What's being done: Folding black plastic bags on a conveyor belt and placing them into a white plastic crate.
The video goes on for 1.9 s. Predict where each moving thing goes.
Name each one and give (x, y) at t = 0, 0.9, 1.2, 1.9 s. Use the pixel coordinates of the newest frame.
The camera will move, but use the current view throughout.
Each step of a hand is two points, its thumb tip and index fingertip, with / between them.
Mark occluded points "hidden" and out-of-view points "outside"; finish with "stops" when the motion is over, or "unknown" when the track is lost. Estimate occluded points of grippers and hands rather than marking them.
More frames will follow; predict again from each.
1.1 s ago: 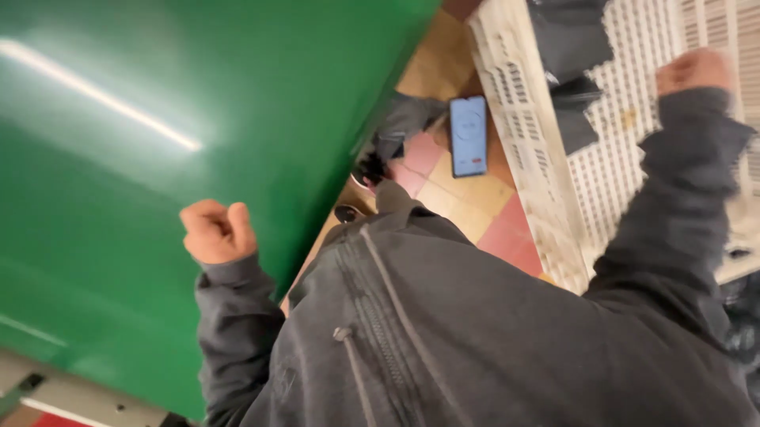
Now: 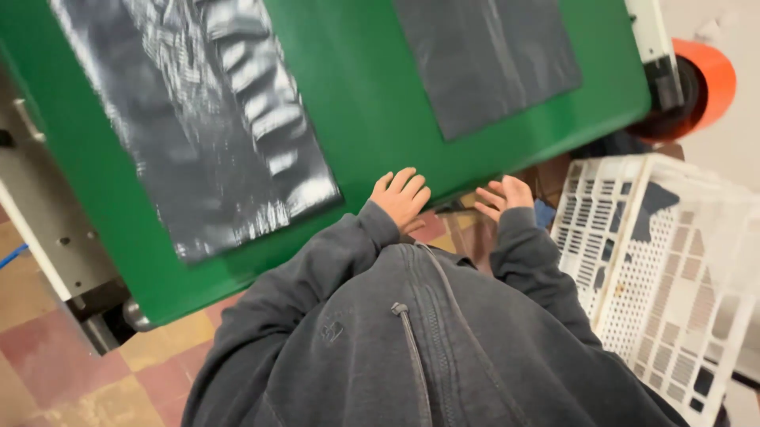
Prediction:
black plastic bag: (489, 53) (442, 90) (444, 80) (421, 92)
left hand: (423, 223)/(426, 190) (442, 155)/(447, 145) (378, 28)/(369, 23) (388, 54)/(376, 42)
right hand: (508, 178)/(508, 175) (567, 141)/(577, 123) (511, 14)/outside (436, 4)/outside

